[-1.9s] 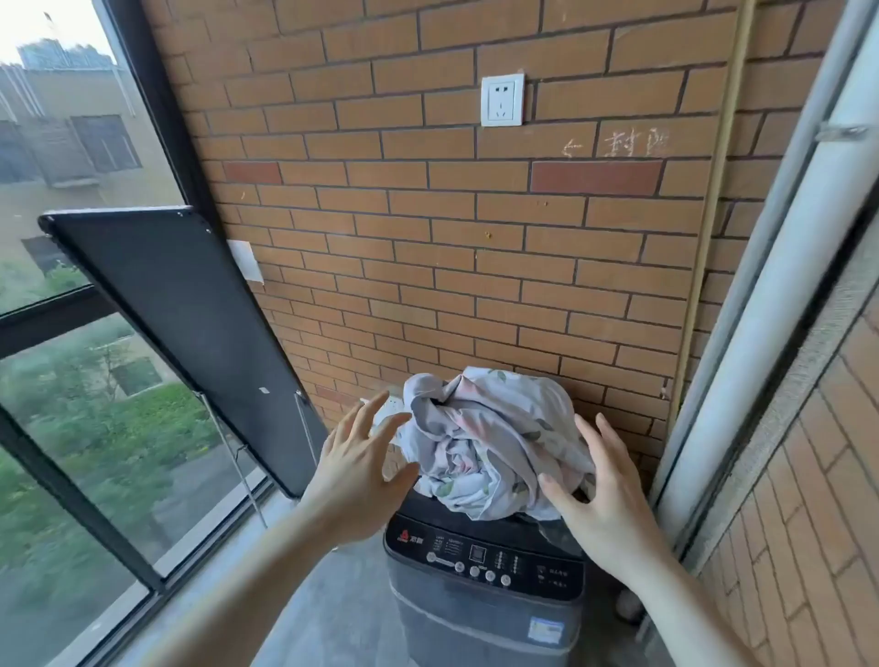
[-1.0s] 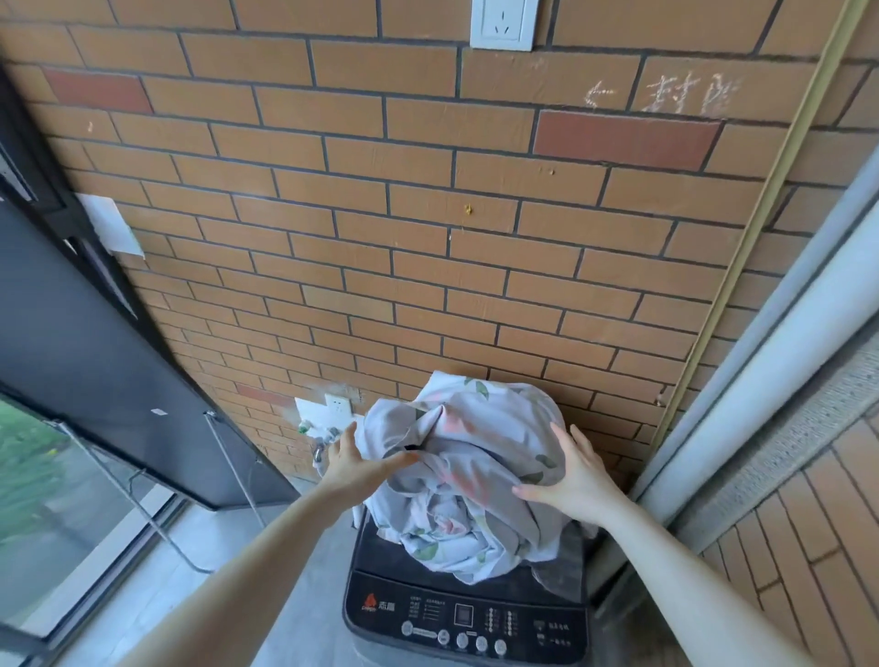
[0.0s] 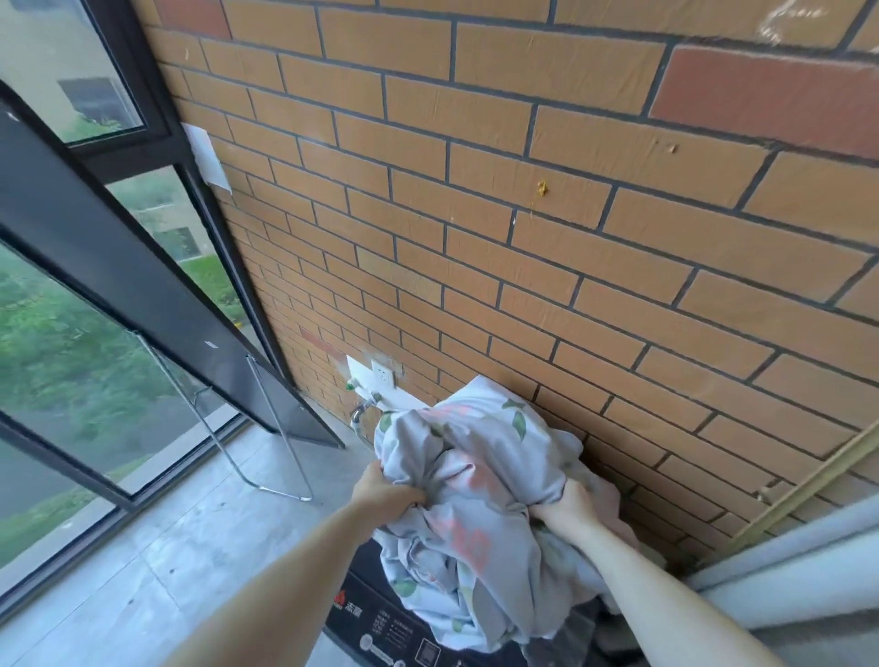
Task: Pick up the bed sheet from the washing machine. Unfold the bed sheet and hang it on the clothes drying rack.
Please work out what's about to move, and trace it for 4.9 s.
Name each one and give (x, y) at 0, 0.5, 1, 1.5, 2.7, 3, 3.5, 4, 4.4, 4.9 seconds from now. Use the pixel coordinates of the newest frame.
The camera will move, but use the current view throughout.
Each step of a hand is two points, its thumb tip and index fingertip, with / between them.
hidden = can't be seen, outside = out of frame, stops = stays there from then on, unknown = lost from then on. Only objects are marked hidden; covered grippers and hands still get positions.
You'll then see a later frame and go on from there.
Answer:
gray floral bed sheet: (481, 516) (505, 498) (514, 400) (466, 282) hidden hidden hidden hidden hidden hidden
left hand: (425, 502)/(401, 478) (438, 460)/(438, 438) (415, 337)/(413, 312) (307, 164)/(304, 137) unknown
right hand: (524, 510)/(533, 502) (570, 478)/(575, 484) (609, 346)/(638, 354) (589, 162)/(626, 175) unknown

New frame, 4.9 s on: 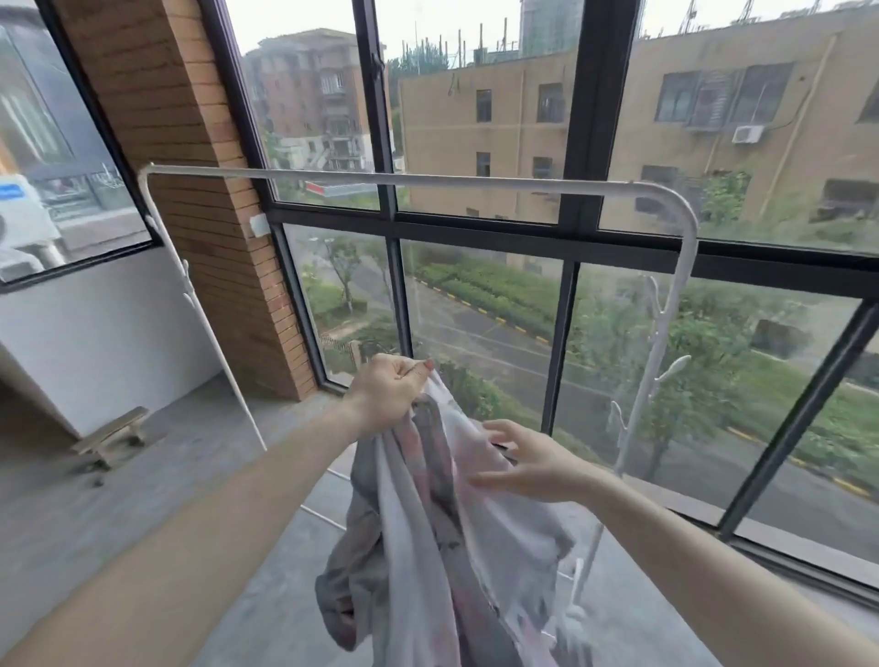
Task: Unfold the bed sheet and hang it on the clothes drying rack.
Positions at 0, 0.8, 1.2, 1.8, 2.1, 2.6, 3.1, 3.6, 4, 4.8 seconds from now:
gray floral bed sheet: (439, 543) (356, 495) (346, 475) (318, 482) (330, 490) (295, 464) (279, 496) (319, 499) (321, 463) (297, 359)
left hand: (429, 361)/(403, 390) (304, 431)/(306, 438) (297, 365)/(297, 375) (347, 338)/(348, 344) (350, 319)/(344, 333) (294, 367)/(308, 334) (310, 346)/(295, 347) (326, 323)/(282, 323) (263, 281)/(231, 295) (157, 189)/(146, 194)
right hand: (466, 477)/(479, 428) (442, 333)/(421, 353) (477, 323)/(461, 344) (374, 447)/(429, 423) (362, 526)/(393, 514) (397, 352)/(380, 362) (352, 458)/(375, 447) (407, 495)/(417, 489) (469, 390)/(463, 422) (416, 269)/(419, 293)

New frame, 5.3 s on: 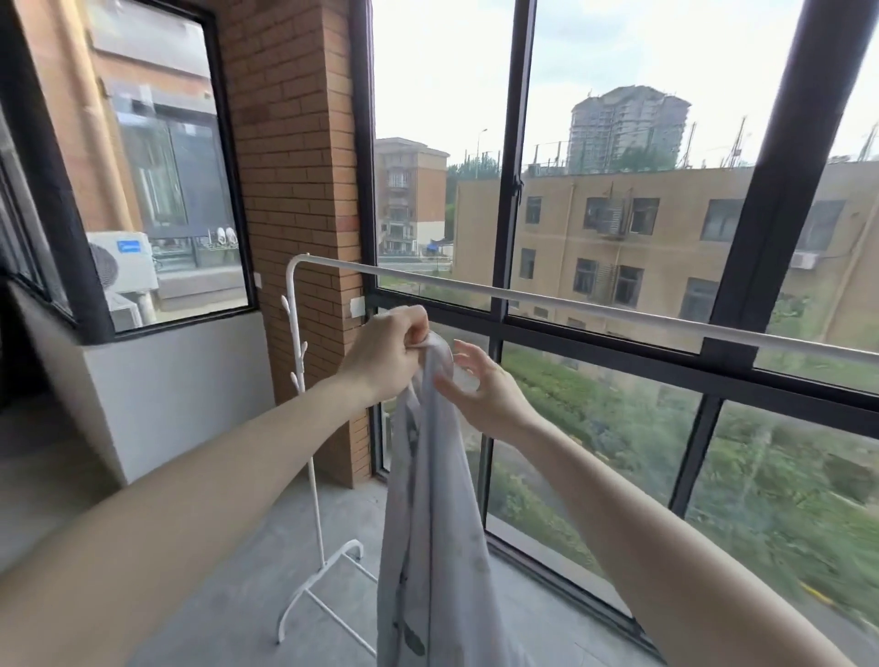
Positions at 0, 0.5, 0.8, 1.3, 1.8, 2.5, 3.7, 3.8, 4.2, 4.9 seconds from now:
gray floral bed sheet: (437, 529) (336, 460) (292, 437) (294, 427) (315, 435) (243, 401) (216, 436) (214, 440) (195, 444) (205, 416)
left hand: (400, 347)/(412, 345) (295, 323)/(295, 317) (251, 306)/(249, 302) (257, 292)/(258, 303) (283, 288)/(275, 303) (239, 284)/(256, 262) (231, 298)/(218, 301) (232, 298)/(212, 299) (217, 307)/(200, 313) (213, 292)/(203, 317)
right hand: (436, 377)/(452, 343) (333, 342)/(335, 387) (327, 359)/(341, 380) (322, 355)/(339, 370) (411, 411)/(407, 426) (319, 281)/(312, 292) (287, 466)/(287, 474) (302, 443)/(311, 460) (262, 444)/(280, 444) (309, 268)/(288, 270)

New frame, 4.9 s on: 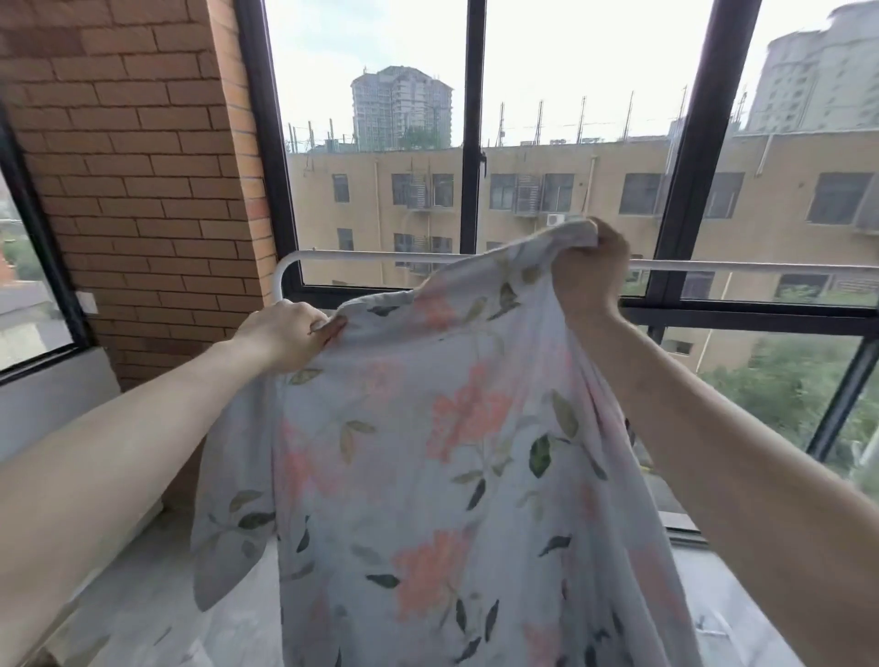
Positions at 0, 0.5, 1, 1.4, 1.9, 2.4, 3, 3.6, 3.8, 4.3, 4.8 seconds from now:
gray floral bed sheet: (446, 481) (415, 485) (447, 537) (430, 533) (404, 541) (421, 532) (458, 501) (469, 538) (464, 542) (465, 503) (498, 483)
left hand: (349, 310)/(325, 352) (292, 338)/(301, 325) (416, 362)/(445, 367) (414, 358)/(406, 363) (327, 356)/(319, 372) (293, 344)/(294, 363) (417, 384)/(420, 341) (453, 376)/(448, 393) (438, 349)/(425, 369) (379, 331)/(356, 357) (413, 378)/(401, 348)
right hand: (558, 253)/(545, 258) (489, 282)/(476, 282) (472, 433)/(477, 419) (475, 491)/(455, 484) (479, 491)/(488, 487) (533, 424)/(547, 427) (446, 325)/(470, 329) (506, 476)/(505, 476) (524, 539)/(525, 537) (591, 406)/(610, 421) (522, 271)/(544, 278)

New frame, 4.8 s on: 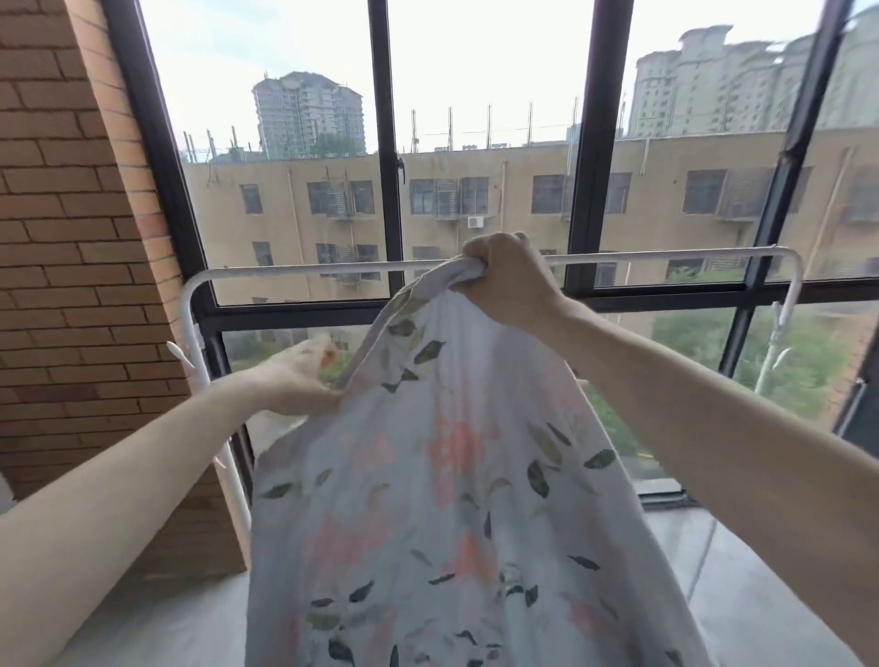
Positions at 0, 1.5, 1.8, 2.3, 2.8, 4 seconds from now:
gray floral bed sheet: (453, 495) (527, 463) (513, 501) (484, 523) (462, 553) (494, 584)
left hand: (353, 399)/(337, 368) (415, 334)/(394, 363) (377, 348)/(370, 369) (373, 384)/(362, 407) (461, 380)/(433, 396) (423, 498)/(432, 448)
right hand: (453, 278)/(476, 284) (622, 190)/(604, 172) (606, 306)/(607, 344) (596, 331)/(631, 365) (515, 377)/(508, 387) (497, 411)/(444, 421)

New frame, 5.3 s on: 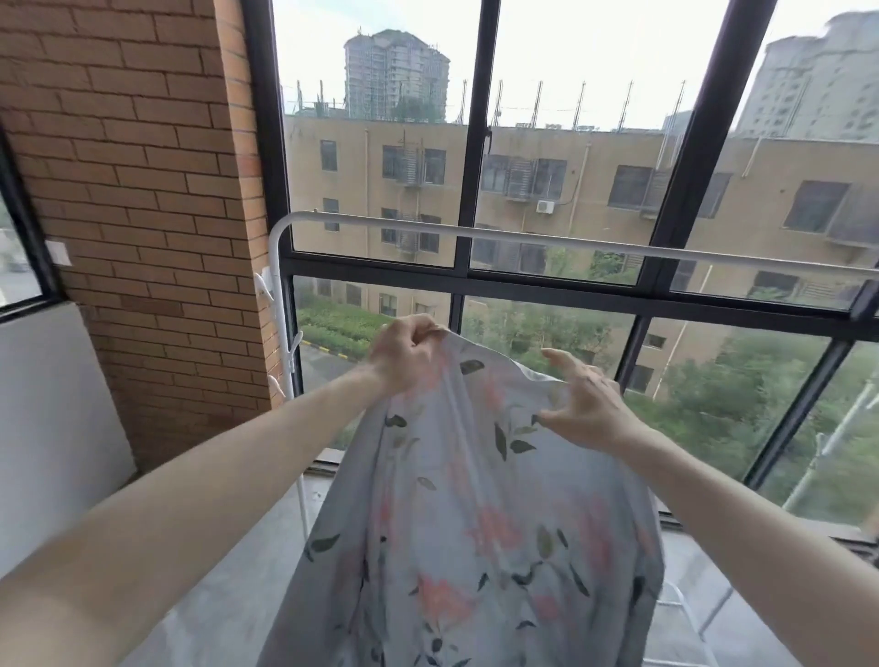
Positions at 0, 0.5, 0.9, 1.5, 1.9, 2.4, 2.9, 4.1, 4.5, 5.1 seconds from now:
gray floral bed sheet: (474, 523) (447, 529) (436, 526) (392, 530) (434, 519) (391, 477) (386, 391) (420, 188) (408, 139) (390, 162)
left hand: (433, 334)/(434, 352) (393, 487)/(373, 477) (301, 458)/(295, 467) (405, 372)/(391, 381) (363, 512)/(362, 512) (275, 315)/(273, 329) (257, 229)/(253, 245) unknown
right hand: (550, 415)/(550, 360) (515, 382)/(504, 386) (566, 376)/(557, 386) (449, 378)/(444, 396) (471, 355)/(460, 373) (519, 331)/(504, 339) (497, 219)/(487, 223) (519, 14)/(503, 20) outside (470, 25)/(459, 30)

